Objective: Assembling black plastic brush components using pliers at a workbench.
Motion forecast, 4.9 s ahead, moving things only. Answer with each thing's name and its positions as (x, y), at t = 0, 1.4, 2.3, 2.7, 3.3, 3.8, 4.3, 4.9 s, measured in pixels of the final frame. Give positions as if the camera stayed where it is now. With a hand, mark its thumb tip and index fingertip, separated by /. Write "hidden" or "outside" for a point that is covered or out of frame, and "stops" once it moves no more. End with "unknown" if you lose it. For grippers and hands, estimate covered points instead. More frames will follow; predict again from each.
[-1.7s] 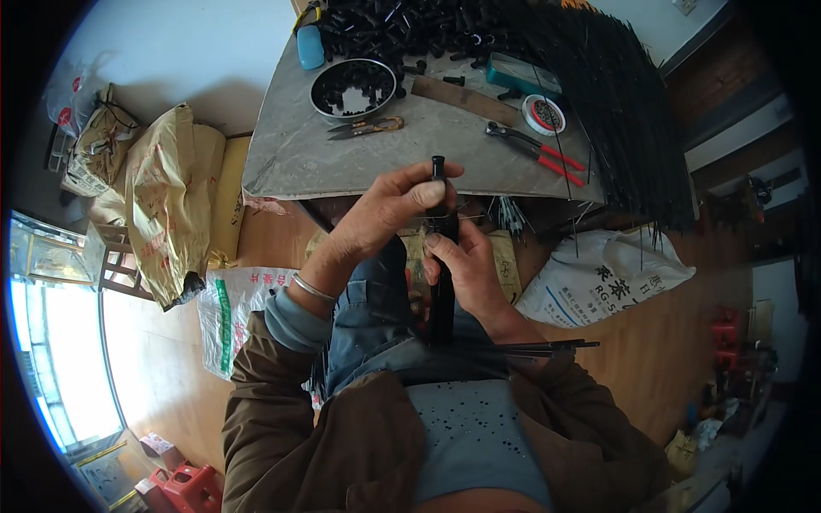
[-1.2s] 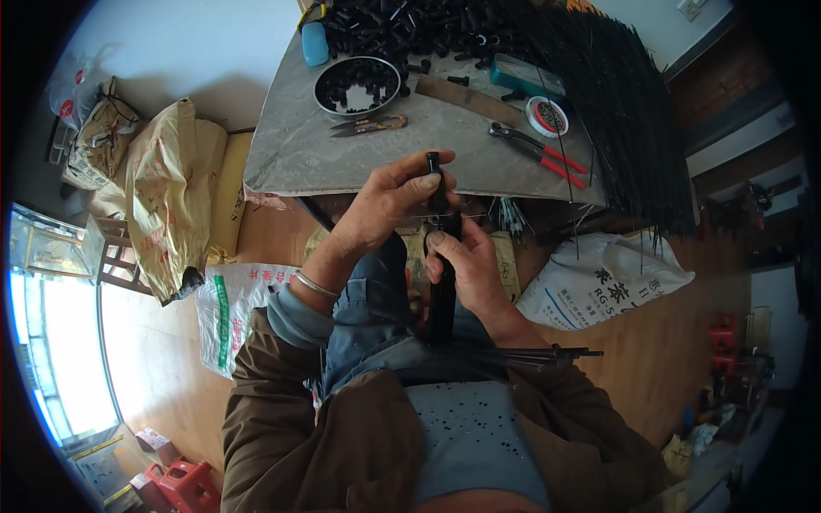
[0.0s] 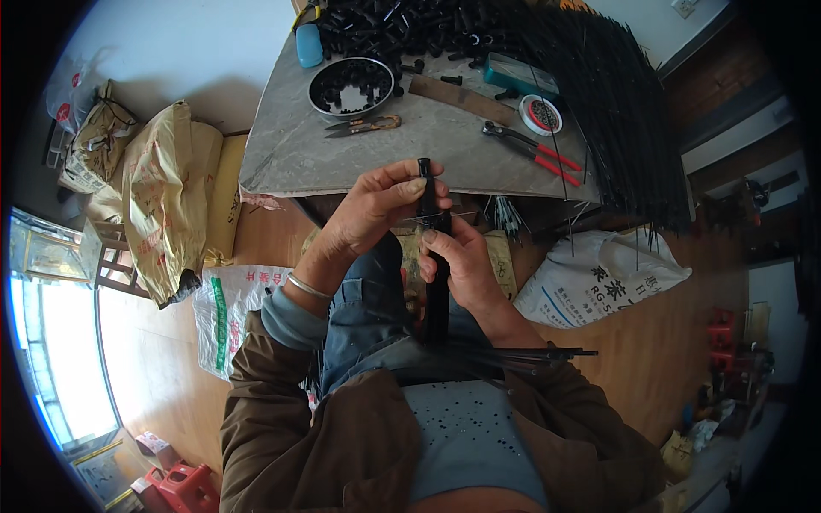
black rod assembly with plastic hub: (439, 256) (426, 250) (437, 259) (442, 263) (450, 254) (445, 240) (421, 237) (422, 238)
left hand: (422, 183)/(441, 170) (419, 225)/(422, 205) (429, 232)/(434, 209) (425, 240)/(438, 216) (441, 233)/(450, 212) (446, 225)/(437, 197) (428, 194)/(424, 175) (423, 204)/(417, 181)
right hand: (429, 232)/(428, 236) (415, 240)/(413, 231) (431, 250)/(419, 254) (434, 256)/(424, 262) (445, 244)/(430, 238) (437, 210)/(433, 209) (438, 207)/(445, 198) (424, 224)/(429, 214)

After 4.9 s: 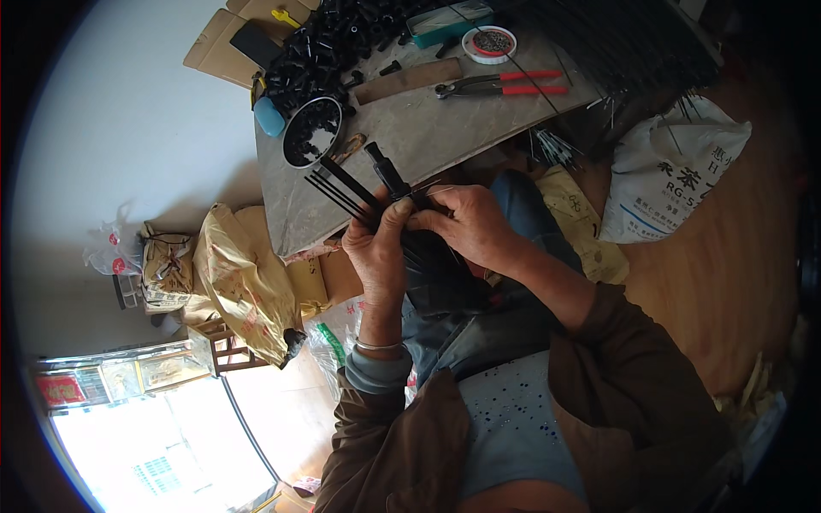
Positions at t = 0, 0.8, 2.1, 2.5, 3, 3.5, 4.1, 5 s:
left hand: (401, 205)/(388, 187) (395, 212)/(387, 195) (377, 224)/(386, 213) (388, 233)/(389, 213) (396, 231)/(389, 209) (412, 224)/(398, 199) (397, 234)/(386, 214) (396, 222)/(387, 199)
right hand: (413, 221)/(418, 208) (415, 216)/(418, 223) (410, 228)/(414, 236) (415, 231)/(415, 238) (418, 226)/(414, 226) (428, 223)/(426, 226) (418, 226)/(415, 229) (417, 215)/(416, 217)

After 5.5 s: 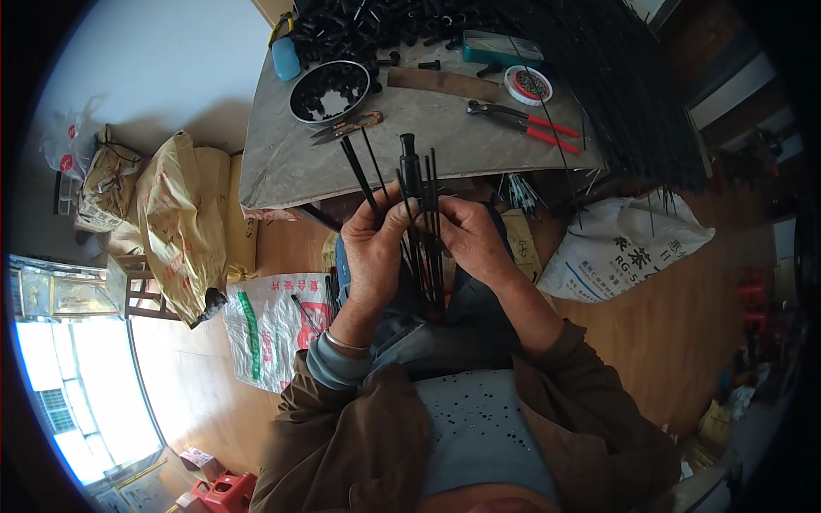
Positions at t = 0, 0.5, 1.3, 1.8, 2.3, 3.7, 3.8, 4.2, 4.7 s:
black rod assembly with plastic hub: (421, 228) (415, 235) (407, 235) (407, 238) (403, 236) (398, 237) stops
left hand: (405, 209)/(401, 185) (396, 211)/(396, 193) (388, 207)/(390, 189) (389, 214)/(386, 192) (385, 210)/(387, 192) (382, 211)/(396, 188) (379, 204)/(393, 183) (372, 205)/(383, 188) (376, 204)/(396, 198)
right hand: (421, 217)/(416, 216) (413, 215)/(417, 228) (410, 221)/(413, 221) (411, 224)/(418, 226) (403, 225)/(417, 239) (397, 226)/(405, 225) (396, 225)/(405, 222) (400, 221)/(413, 223) (403, 225)/(411, 224)

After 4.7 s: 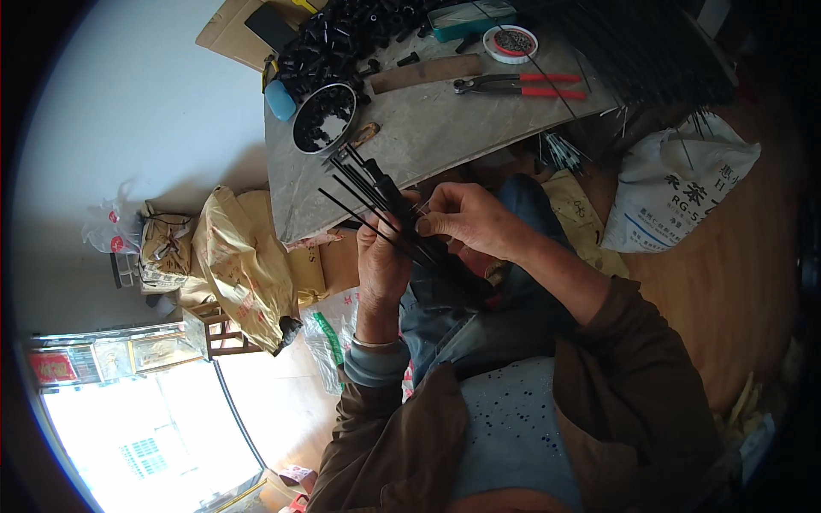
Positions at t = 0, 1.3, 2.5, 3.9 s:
red-handled pliers: (517, 85) (517, 85) (513, 87) (480, 181)
right hand: (419, 226)/(430, 221) (420, 210)/(420, 184) (502, 99)/(508, 94) (500, 189)/(487, 179)

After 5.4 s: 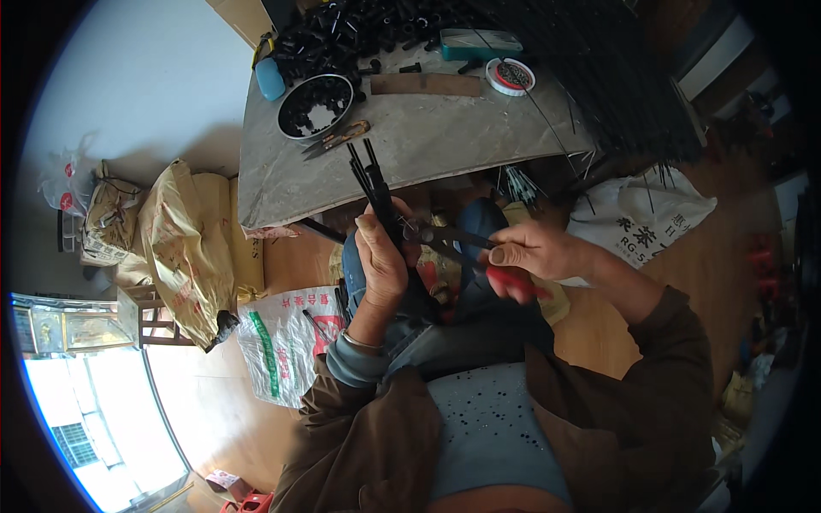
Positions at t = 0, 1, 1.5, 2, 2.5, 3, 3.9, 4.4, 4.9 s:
black rod assembly with plastic hub: (395, 236) (406, 227) (415, 226) (408, 223) (416, 238) (406, 222) (408, 223) (399, 230) (417, 231)
red-handled pliers: (477, 250) (475, 258) (500, 229) (496, 193) (490, 220) (492, 203) (490, 239) (477, 240) (505, 237)
left hand: (355, 216)/(406, 215) (367, 202)/(419, 211) (378, 201)/(426, 210) (369, 191)/(418, 201) (385, 195)/(433, 230) (361, 196)/(415, 205) (368, 191)/(414, 203) (351, 213)/(410, 196) (382, 210)/(430, 212)
right hand: (490, 264)/(489, 267) (467, 277)/(495, 294) (503, 251)/(521, 245) (520, 182)/(518, 165) (492, 224)/(497, 210) (505, 212)/(506, 196) (491, 261)/(495, 240) (483, 273)/(481, 247) (524, 269)/(513, 249)

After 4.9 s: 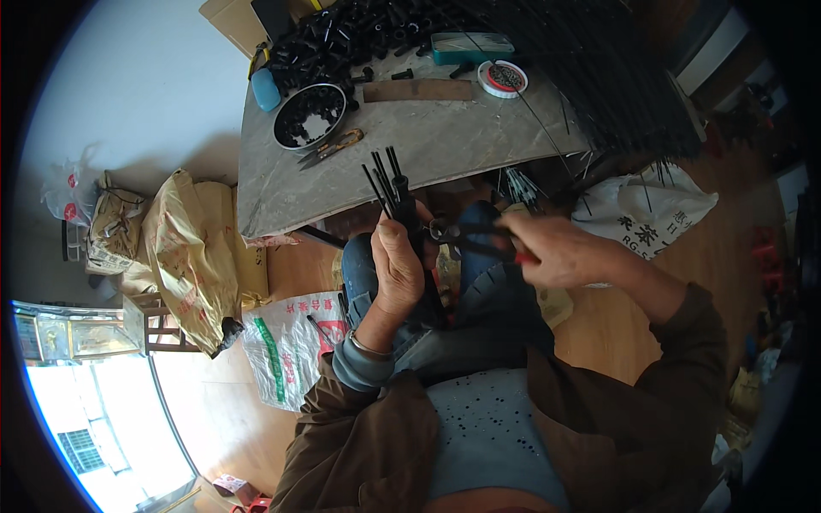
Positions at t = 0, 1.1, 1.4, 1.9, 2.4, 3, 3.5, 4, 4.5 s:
black rod assembly with plastic hub: (410, 239) (409, 232) (409, 232) (406, 227) (405, 231) (395, 227) (395, 213) (398, 226) (385, 228)
red-handled pliers: (500, 242) (499, 241) (493, 262) (493, 262) (495, 268) (487, 93) (503, 72) (498, 72) (500, 61)
left hand: (374, 220)/(424, 219) (384, 214)/(418, 216) (385, 207)/(424, 215) (381, 195)/(431, 220) (380, 201)/(429, 226) (368, 184)/(407, 200) (369, 179)/(408, 195) (371, 188)/(411, 201) (354, 187)/(399, 197)
right hand: (520, 274)/(509, 254) (504, 269)/(494, 249) (492, 285)/(481, 296) (489, 276)/(481, 282) (481, 274)/(507, 305) (493, 109)/(500, 100) (509, 77)/(514, 77) (501, 79)/(509, 76) (505, 70)/(516, 66)

